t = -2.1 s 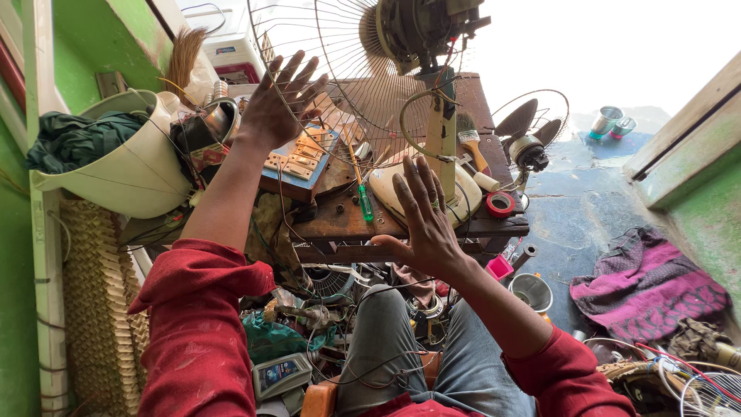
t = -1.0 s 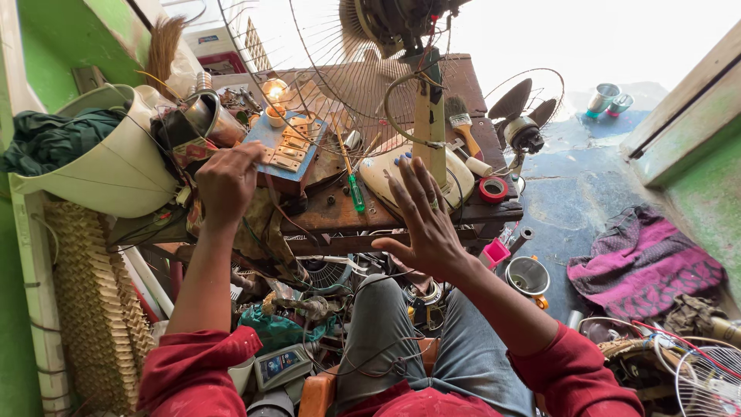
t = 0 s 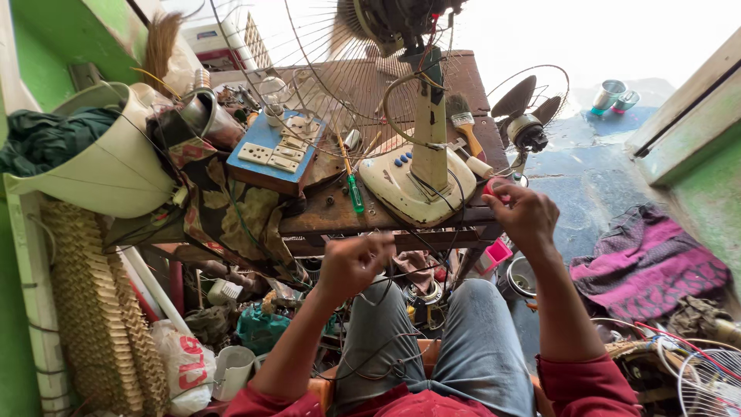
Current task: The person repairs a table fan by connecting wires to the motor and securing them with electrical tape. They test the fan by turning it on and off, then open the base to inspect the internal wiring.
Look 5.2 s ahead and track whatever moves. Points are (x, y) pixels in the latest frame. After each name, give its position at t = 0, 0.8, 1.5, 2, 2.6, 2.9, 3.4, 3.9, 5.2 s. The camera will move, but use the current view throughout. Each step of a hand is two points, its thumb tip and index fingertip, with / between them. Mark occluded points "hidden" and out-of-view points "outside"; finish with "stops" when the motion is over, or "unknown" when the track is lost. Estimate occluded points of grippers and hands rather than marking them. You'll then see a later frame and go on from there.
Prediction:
red electrical tape roll: (493, 190) (490, 118) (466, 154) (490, 121) (510, 66) (526, 60) (514, 45) (529, 41) (486, 70)
thin motor lead wires: (440, 34) (440, 34) (440, 34) (435, 68) (447, 51) stops
left hand: (390, 248)/(391, 238) (454, 153)/(447, 127) (436, 129)/(432, 125) (427, 104)/(431, 90) (447, 72)/(467, 64) (452, 78)/(467, 68) (453, 77)/(468, 65) (449, 78)/(458, 68) (453, 76)/(461, 65)
right hand: (484, 198)/(493, 193) (473, 140)/(483, 132) (447, 180)/(459, 163) (474, 137)/(485, 132) (490, 88)/(501, 78) (486, 80)/(518, 60) (477, 76)/(502, 58) (496, 69)/(509, 53) (467, 91)/(472, 81)

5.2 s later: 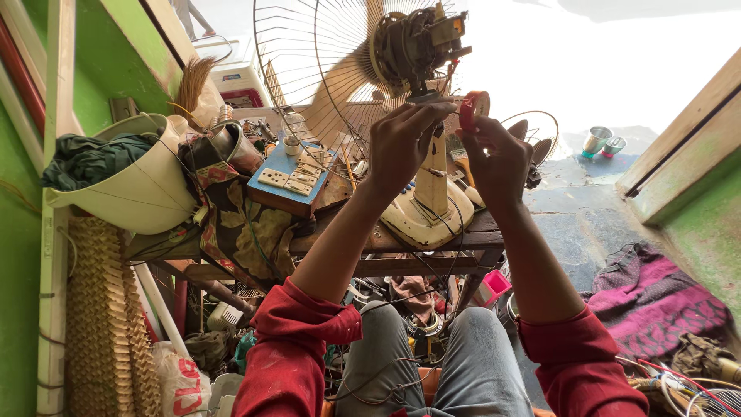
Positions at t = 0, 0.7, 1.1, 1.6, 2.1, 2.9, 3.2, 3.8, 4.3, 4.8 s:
red electrical tape roll: (474, 112) (450, 133) (480, 104) (458, 130) (461, 114) (449, 134) (467, 106) (456, 126) (472, 140) (400, 285)
left hand: (447, 116)/(454, 108) (440, 116)/(442, 102) (449, 132)/(456, 118) (445, 118)/(442, 111) (448, 125)/(448, 115) (438, 117)/(442, 104) (447, 128)/(447, 119) (449, 120)/(447, 108) (461, 119)/(460, 111) (435, 96)/(435, 94)
right hand: (460, 130)/(464, 122) (449, 154)/(454, 147) (468, 154)/(478, 98) (462, 157)/(451, 136) (459, 132)/(456, 127) (455, 138)/(446, 144) (455, 140)/(461, 113) (455, 128)/(457, 132) (475, 150)/(468, 157) (398, 289)/(392, 282)

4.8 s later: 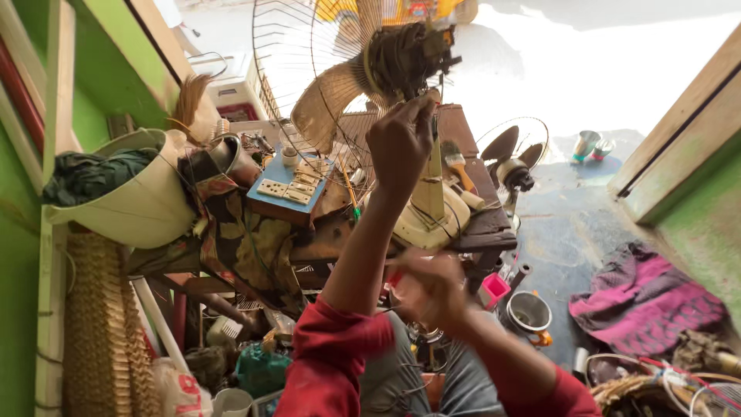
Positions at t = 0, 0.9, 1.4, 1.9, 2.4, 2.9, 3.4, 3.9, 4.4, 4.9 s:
red electrical tape roll: (396, 279) (461, 129) (458, 125) (481, 118) (474, 127) (463, 144) (476, 119) (448, 91) (449, 94) (450, 97)
thin motor lead wires: (437, 94) (427, 97) (433, 96) (448, 92) (429, 90) (429, 90) (422, 98) (429, 87) stops
left hand: (427, 96)/(427, 94) (411, 99)/(409, 97) (440, 115)/(446, 110) (442, 104)/(446, 97) (450, 122)/(447, 110) (448, 145)/(446, 138) (418, 116)/(427, 106) (425, 103)/(424, 89) (431, 103)/(431, 83) (434, 99)/(435, 91)
right hand: (395, 282)/(389, 276) (440, 120)/(454, 108) (436, 115)/(434, 108) (450, 105)/(454, 100) (506, 111)/(482, 128) (484, 139)/(466, 156) (467, 133)/(469, 131) (443, 110)/(444, 100) (445, 108)/(445, 101) (446, 115)/(446, 106)

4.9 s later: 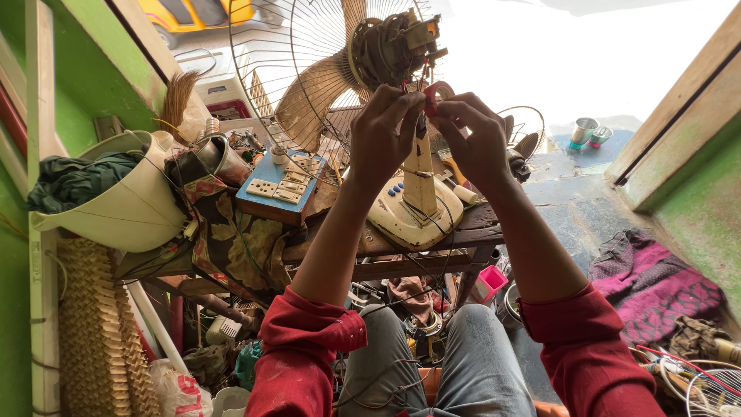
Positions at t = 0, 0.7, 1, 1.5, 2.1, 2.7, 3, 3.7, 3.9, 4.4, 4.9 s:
red electrical tape roll: (437, 100) (447, 92) (443, 115) (445, 102) (452, 93) (441, 128) (450, 98) (454, 113) (450, 116) (459, 161) (466, 196)
thin motor lead wires: (413, 93) (424, 92) (422, 93) (424, 87) (420, 92) (425, 97) (425, 94) (428, 94) (425, 90) (393, 83) (393, 97)
left hand: (420, 104)/(420, 95) (431, 114)/(427, 109) (427, 113)/(424, 110) (434, 111)/(428, 98) (424, 109)/(427, 104) (427, 114)/(421, 115) (433, 113)/(427, 112) (435, 111)/(440, 102) (427, 113)/(433, 103) (396, 86)/(398, 84) (408, 106)/(400, 102)
right hand: (434, 118)/(433, 110) (444, 123)/(478, 78) (444, 127)/(465, 92) (443, 118)/(468, 96) (465, 118)/(485, 80) (443, 123)/(466, 109) (453, 124)/(476, 86) (443, 116)/(463, 92) (441, 111)/(452, 92) (368, 198)/(370, 199) (453, 194)/(459, 183)

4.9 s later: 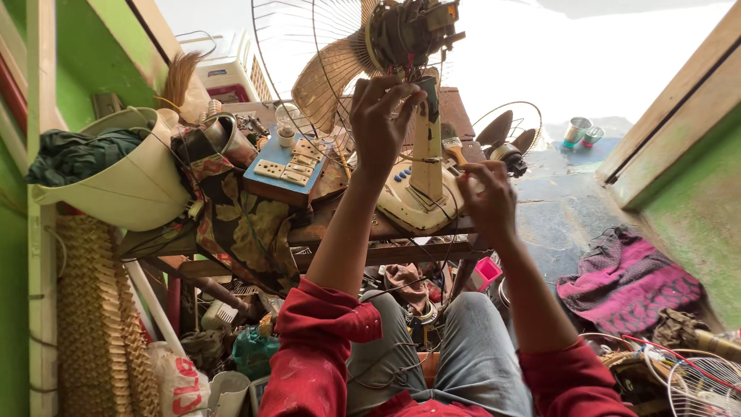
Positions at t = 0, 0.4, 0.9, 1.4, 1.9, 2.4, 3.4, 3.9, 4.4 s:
thin motor lead wires: (411, 79) (412, 73) (411, 75) (388, 73) stops
left hand: (421, 91)/(414, 86) (409, 83)/(403, 84) (389, 108)/(383, 87) (342, 170)/(318, 156) (368, 156)/(304, 140) (363, 154)/(301, 140) (354, 144)/(298, 125) (359, 147)/(301, 128) (351, 142)/(298, 123)
right hand: (459, 181)/(464, 171) (473, 205)/(469, 183) (477, 210)/(477, 181) (479, 210)/(476, 183) (434, 193)/(456, 160) (418, 103)/(434, 83) (421, 106)/(434, 75) (430, 122)/(434, 108) (436, 113)/(428, 112)

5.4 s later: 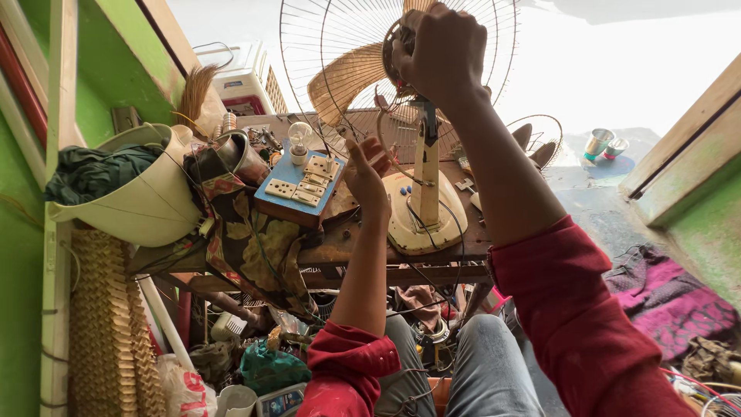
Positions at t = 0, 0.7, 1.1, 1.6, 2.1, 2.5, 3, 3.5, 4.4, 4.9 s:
cream table fan with wire guard: (424, 112) (418, 107) (419, 108) (426, 112) (439, 125) stops
thin motor lead wires: (383, 105) (383, 105) (383, 105) (383, 105) (450, 143) (445, 144) (453, 126) (456, 111) stops
left hand: (353, 144)/(375, 141) (375, 130)/(380, 113) (379, 134)/(379, 120) (399, 129)/(383, 112) (430, 142)/(424, 122) (410, 140)/(408, 128) (435, 115)/(423, 100) (425, 109)/(425, 95) (429, 108)/(427, 105) (421, 110)/(410, 96)
right hand: (400, 40)/(409, 16) (400, 51)/(410, 26) (402, 54)/(412, 25) (430, 74)/(468, 13) (453, 192)/(473, 160) (441, 162)/(444, 131) (427, 126)/(431, 96) (438, 106)/(444, 93) (429, 112)/(430, 85) (432, 104)/(435, 90)

